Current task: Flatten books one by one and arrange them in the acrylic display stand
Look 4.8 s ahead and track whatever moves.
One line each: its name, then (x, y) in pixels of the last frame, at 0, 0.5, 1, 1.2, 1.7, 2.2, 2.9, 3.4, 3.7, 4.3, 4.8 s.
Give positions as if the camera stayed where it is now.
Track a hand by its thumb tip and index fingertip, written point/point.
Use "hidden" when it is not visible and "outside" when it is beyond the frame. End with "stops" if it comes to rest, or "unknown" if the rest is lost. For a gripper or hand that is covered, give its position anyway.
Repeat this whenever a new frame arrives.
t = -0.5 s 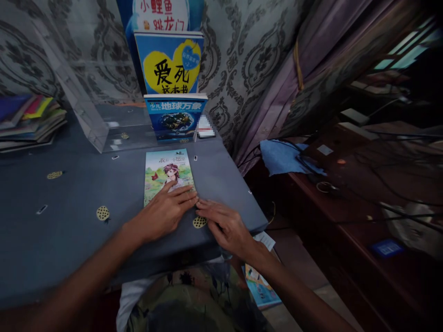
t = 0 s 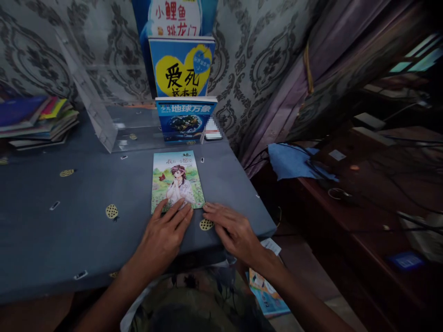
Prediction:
pale green book with girl illustration: (176, 180) (176, 180) (160, 176) (161, 172) (161, 169) (162, 169) (161, 175) (168, 175) stops
left hand: (176, 224)/(195, 212) (137, 229)/(161, 212) (139, 191)/(143, 184) (164, 183)/(166, 174) (182, 175)/(179, 175) (182, 171)/(180, 175) (168, 167)/(164, 167) (165, 166)/(155, 168) (166, 174)/(158, 174) (171, 201)/(176, 193) (175, 198)/(176, 198)
right hand: (215, 221)/(198, 216) (216, 216)/(200, 213) (162, 238)/(149, 240) (184, 176)/(174, 181) (201, 149)/(196, 148) (202, 148)/(195, 147) (197, 160)/(190, 158) (196, 158)/(188, 155) (192, 160)/(184, 155) (188, 165)/(181, 159) (186, 168)/(178, 168)

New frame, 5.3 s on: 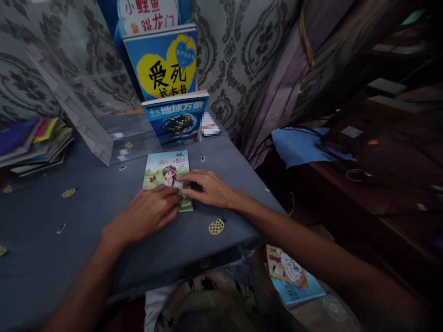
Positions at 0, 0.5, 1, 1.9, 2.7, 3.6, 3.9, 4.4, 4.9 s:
pale green book with girl illustration: (167, 180) (167, 180) (168, 182) (182, 172) (169, 89) (174, 118) stops
left hand: (179, 206)/(180, 204) (169, 190)/(176, 187) (150, 171)/(150, 162) (158, 149)/(160, 153) (136, 70)/(138, 65) (148, 113)/(151, 118) (149, 114)/(154, 119) stops
right hand: (181, 190)/(173, 181) (183, 214)/(175, 189) (182, 203)/(180, 176) (199, 157)/(196, 155) (197, 85)/(194, 80) (200, 116)/(198, 103) (199, 116)/(192, 103) stops

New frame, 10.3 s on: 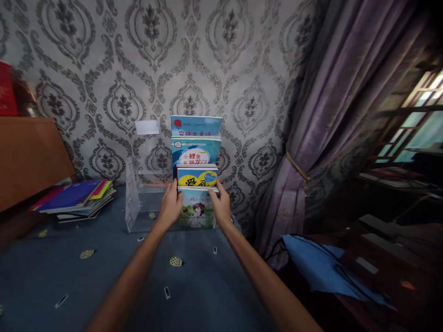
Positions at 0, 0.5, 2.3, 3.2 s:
left hand: (181, 192)/(179, 177) (181, 194)/(178, 177) (178, 200)/(177, 185) (178, 199)/(182, 197)
right hand: (210, 189)/(211, 176) (210, 189)/(211, 177) (213, 193)/(213, 185) (213, 196)/(208, 194)

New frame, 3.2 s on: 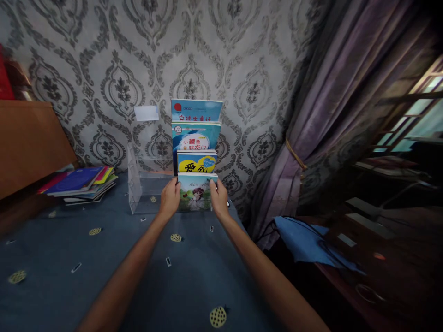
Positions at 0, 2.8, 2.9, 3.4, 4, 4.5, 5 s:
thin blue booklet with white circle: (76, 180) (76, 180) (76, 180) (75, 178) (72, 186) (83, 241) (94, 238)
left hand: (179, 183)/(182, 182) (142, 278)/(166, 264) (126, 225)/(140, 215) (77, 194)/(77, 181) (71, 200)/(80, 196) (97, 226)/(101, 229) (81, 231)/(76, 226)
right hand: (211, 180)/(207, 178) (173, 244)/(168, 246) (173, 247)/(167, 248) (174, 243)/(169, 245) stops

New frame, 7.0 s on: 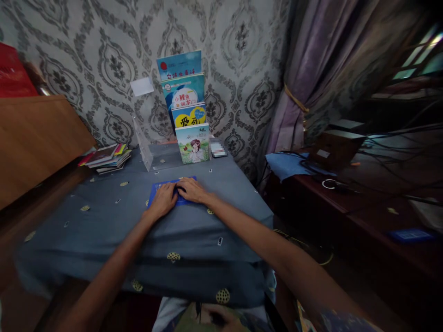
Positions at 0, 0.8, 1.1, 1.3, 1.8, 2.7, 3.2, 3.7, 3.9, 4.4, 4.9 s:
left hand: (175, 193)/(177, 187) (159, 190)/(158, 186) (158, 190)/(157, 185) (159, 191)/(159, 186) (176, 189)/(182, 184) (215, 271)/(224, 261) (226, 274)/(232, 275) (154, 189)/(162, 185) (145, 196)/(156, 191) (148, 211)/(163, 208) (193, 207)/(207, 204)
right hand: (178, 190)/(174, 188) (180, 189)/(175, 185) (186, 186)/(181, 183) (190, 182)/(184, 180) (191, 180)/(185, 175) (191, 175)/(187, 173) (191, 175)/(187, 174) stops

